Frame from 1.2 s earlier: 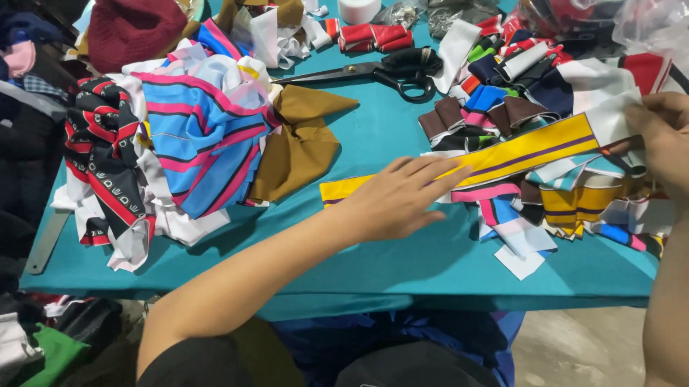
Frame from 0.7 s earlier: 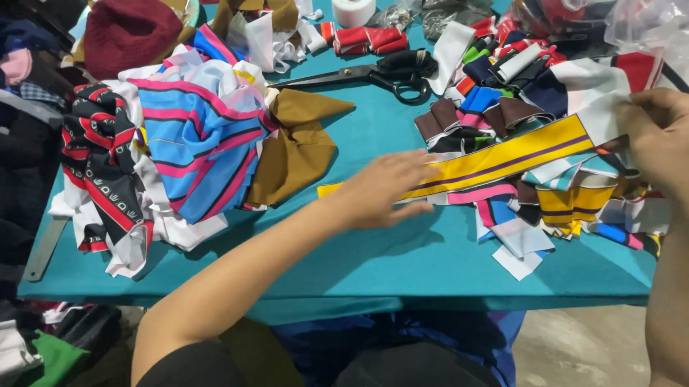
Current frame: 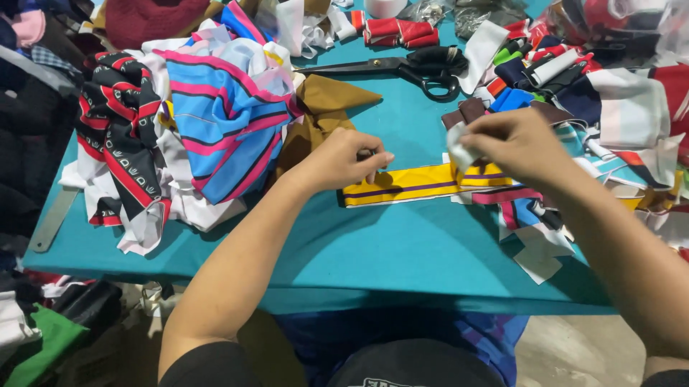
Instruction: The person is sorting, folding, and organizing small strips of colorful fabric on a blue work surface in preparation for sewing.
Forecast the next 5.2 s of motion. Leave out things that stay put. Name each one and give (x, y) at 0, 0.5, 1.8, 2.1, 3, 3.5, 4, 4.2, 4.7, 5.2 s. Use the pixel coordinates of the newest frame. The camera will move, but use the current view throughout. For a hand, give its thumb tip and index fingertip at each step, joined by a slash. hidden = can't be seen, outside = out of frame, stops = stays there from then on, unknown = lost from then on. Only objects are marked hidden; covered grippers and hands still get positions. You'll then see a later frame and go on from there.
yellow fabric strip with purple stripe and white end: (441, 181) (411, 184) (423, 179) (424, 178) (415, 183) (413, 182) (424, 174) (425, 170) (439, 169) (424, 171)
left hand: (389, 156)/(386, 167) (387, 156)/(387, 159) (383, 174)/(385, 168) (386, 173)/(387, 164) (364, 182)/(358, 176) (363, 167)/(348, 158) (470, 221)/(489, 163) (462, 227)/(473, 170) (473, 204)/(466, 180) outside
right hand: (466, 140)/(457, 139) (405, 194)/(399, 183) (526, 184)/(550, 212) (486, 170)/(483, 143) (469, 158)/(489, 170) (466, 168)/(469, 166) (483, 152)/(479, 146) (475, 149)/(478, 141) (475, 148)/(475, 142) (478, 147)/(474, 147)

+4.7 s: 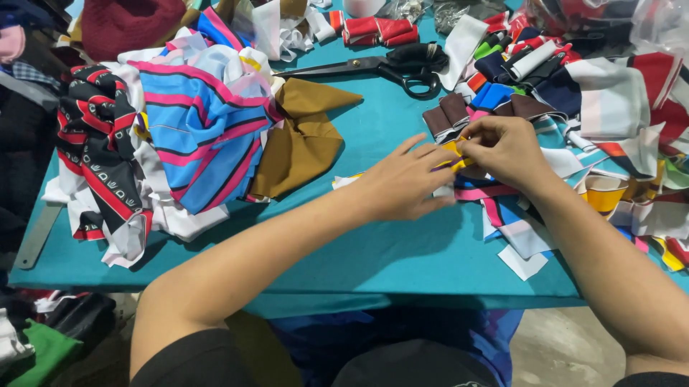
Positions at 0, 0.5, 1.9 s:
yellow fabric strip with purple stripe and white end: (422, 168) (407, 170) (430, 171)
left hand: (456, 202)/(448, 178) outside (420, 201)/(424, 177)
right hand: (458, 146)/(457, 139) (459, 145)/(457, 144) (470, 155)/(476, 160)

